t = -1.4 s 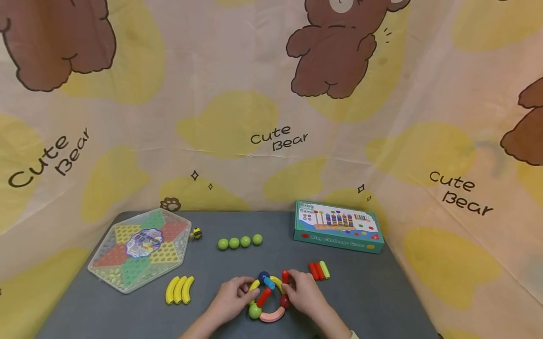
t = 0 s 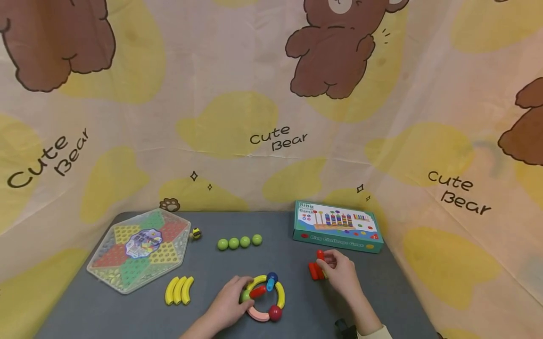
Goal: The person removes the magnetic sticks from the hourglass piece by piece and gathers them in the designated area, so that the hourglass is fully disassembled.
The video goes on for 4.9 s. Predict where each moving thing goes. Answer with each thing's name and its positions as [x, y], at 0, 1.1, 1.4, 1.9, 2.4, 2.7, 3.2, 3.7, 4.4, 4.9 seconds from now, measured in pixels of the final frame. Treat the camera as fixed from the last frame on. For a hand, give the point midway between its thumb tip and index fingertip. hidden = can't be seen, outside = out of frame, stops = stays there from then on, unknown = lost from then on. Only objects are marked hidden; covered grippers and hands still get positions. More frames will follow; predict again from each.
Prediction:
short red magnetic stick: [320, 255] [328, 266] stops
short blue magnetic stick: [271, 283] [275, 286] [275, 286] [275, 289] [274, 291] [271, 293] [271, 293] [278, 279] [306, 261] [325, 256]
curved yellow magnetic stick: [281, 294] [283, 300] [283, 300] [282, 304] [280, 308] [279, 309] [278, 311] [274, 312] [268, 320] [267, 326]
curved yellow magnetic stick: [256, 281] [264, 279] [264, 279] [266, 279] [268, 279] [268, 279] [266, 280] [268, 281] [273, 287] [275, 293]
curved pink magnetic stick: [258, 315] [255, 311] [255, 310] [253, 308] [250, 306] [250, 305] [249, 305] [246, 303] [246, 295] [247, 296]
red magnetic ball: [275, 313] [271, 316] [271, 316] [268, 318] [264, 319] [263, 319] [262, 320] [257, 319] [249, 317] [247, 320]
dark blue magnetic ball: [272, 278] [280, 281] [281, 282] [281, 285] [282, 289] [283, 288] [281, 291] [279, 293] [280, 304] [280, 311]
green magnetic ball: [246, 297] [249, 288] [249, 288] [251, 287] [252, 284] [252, 285] [251, 285] [250, 283] [256, 281] [259, 284]
right hand: [317, 260] [327, 268] [329, 262] [310, 264] [288, 275] [271, 287] [268, 296] [275, 285] [304, 267] [324, 262]

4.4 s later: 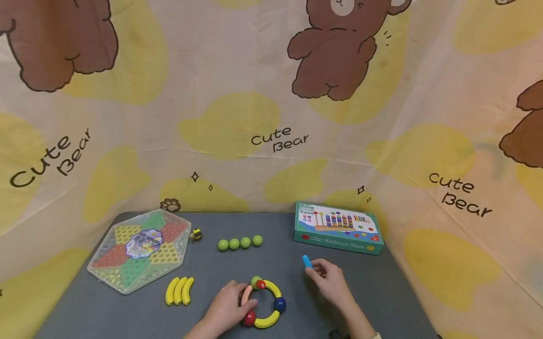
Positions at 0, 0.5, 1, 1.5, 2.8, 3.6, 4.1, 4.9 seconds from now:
short blue magnetic stick: [307, 262] [326, 257] [336, 259] [335, 265] hidden [335, 268] stops
short red magnetic stick: [260, 284] [263, 288] [265, 284] [267, 283] [273, 284] [275, 290] [274, 291] [282, 276]
curved yellow magnetic stick: [268, 321] [267, 327] [262, 322] [259, 319] [251, 310] [247, 306] stops
curved yellow magnetic stick: [273, 288] [276, 294] [278, 293] [278, 292] [279, 303] [277, 312] [275, 314] [273, 319]
curved pink magnetic stick: [246, 296] [248, 297] [250, 290] [250, 287] [261, 279] [266, 282] [264, 282] [267, 286]
red magnetic ball: [249, 318] [248, 321] [246, 308] [244, 303] [246, 289] [250, 286] stops
dark blue magnetic ball: [280, 305] [281, 312] [279, 313] [276, 312] [266, 318] [260, 319] [258, 321] [254, 324]
green magnetic ball: [256, 282] [260, 285] [264, 280] [267, 278] [278, 283] [281, 291] [281, 293] [279, 299]
right hand: [304, 268] [324, 263] [335, 265] [334, 271] [318, 260] [279, 284] [269, 297] [275, 283]

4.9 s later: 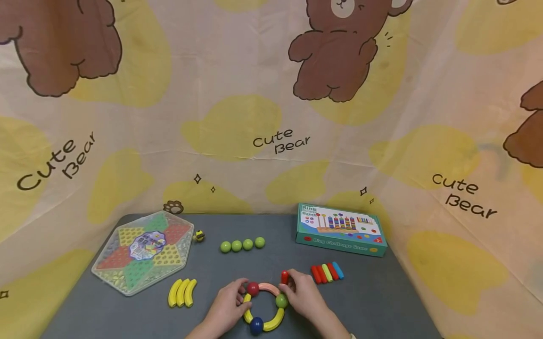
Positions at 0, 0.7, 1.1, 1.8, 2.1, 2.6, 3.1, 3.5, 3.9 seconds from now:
short red magnetic stick: [284, 278] [319, 256] [341, 257] [343, 266] stops
left hand: [248, 295] [253, 303] [255, 311] [254, 323] stops
right hand: [277, 285] [315, 259] [338, 260] [343, 265] [338, 259] [310, 265] [288, 274] [265, 311] [260, 331]

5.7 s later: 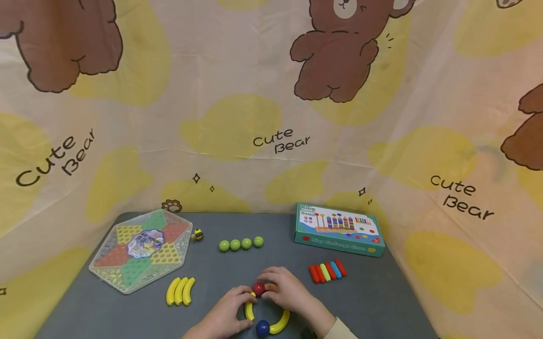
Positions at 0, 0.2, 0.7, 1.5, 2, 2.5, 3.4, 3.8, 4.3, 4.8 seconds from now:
curved yellow magnetic stick: [249, 307] [249, 306] [248, 306] [214, 285] [200, 290] [195, 291] stops
curved yellow magnetic stick: [281, 324] [281, 323] [280, 323] [280, 323] [279, 323] [280, 324] [260, 320] [252, 316] [252, 313] [231, 294]
curved pink magnetic stick: hidden hidden hidden hidden hidden hidden [283, 297] [280, 302] [276, 305] [268, 309]
red magnetic ball: [259, 289] [259, 289] [261, 283] [262, 283] [261, 283] [262, 283] [276, 275] [279, 278] [281, 281] [278, 285]
dark blue magnetic ball: [263, 329] [263, 328] [261, 328] [261, 328] [261, 328] [261, 328] [244, 309] [241, 301] [238, 292] [235, 282]
green magnetic ball: [284, 303] [284, 304] [284, 306] [285, 306] [285, 306] [285, 306] [276, 309] [269, 311] [262, 311] [257, 312]
left hand: [254, 317] [254, 316] [253, 316] [218, 288] [203, 292] [197, 295] [242, 295] [247, 311] [255, 303] [263, 322]
right hand: [256, 290] [253, 292] [255, 285] [255, 285] [255, 285] [255, 285] [268, 276] [273, 281] [272, 284] [266, 293]

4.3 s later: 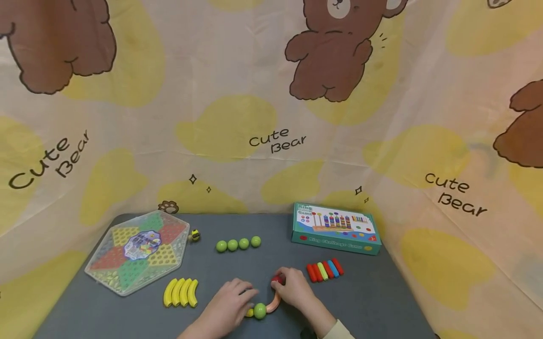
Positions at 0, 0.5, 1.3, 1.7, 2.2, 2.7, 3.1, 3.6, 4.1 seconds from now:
curved yellow magnetic stick: [249, 313] [229, 294] [229, 290] [227, 292] [230, 290] [233, 288] [234, 289] [236, 286] [238, 289]
curved pink magnetic stick: [274, 304] [266, 309] [263, 315] [263, 316] [263, 322] [263, 322] [264, 321] [267, 318] [269, 321]
red magnetic ball: [278, 281] [275, 284] [275, 270] [275, 252] [270, 242] stops
dark blue magnetic ball: [235, 292] [232, 282] [232, 281] [229, 282] [238, 279] stops
green magnetic ball: [260, 311] [255, 311] [248, 312] [248, 313] [248, 314] [246, 311] [247, 310] [249, 309] [252, 310]
left hand: [253, 303] [261, 322] [253, 319] [249, 323] [256, 322] [249, 318] stops
right hand: [270, 283] [264, 293] [268, 270] [269, 254] [265, 242] [262, 240] [264, 241] [263, 246] [246, 263]

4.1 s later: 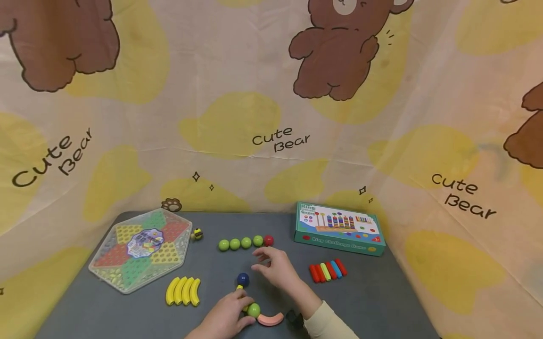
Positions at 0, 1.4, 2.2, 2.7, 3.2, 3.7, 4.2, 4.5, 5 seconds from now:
curved yellow magnetic stick: [240, 289] [243, 292] [244, 301] [242, 300] [242, 299] [243, 300] [242, 299] [243, 300] [239, 294]
dark blue magnetic ball: [243, 280] [253, 263] [278, 237] [281, 239] stops
left hand: [252, 317] [256, 317] [250, 315] [249, 314] [249, 314] [249, 315] [249, 314] [249, 314] [244, 308]
right hand: [249, 262] [246, 262] [273, 237] [276, 238] [275, 240] [272, 247] [255, 305] [254, 315] [256, 315]

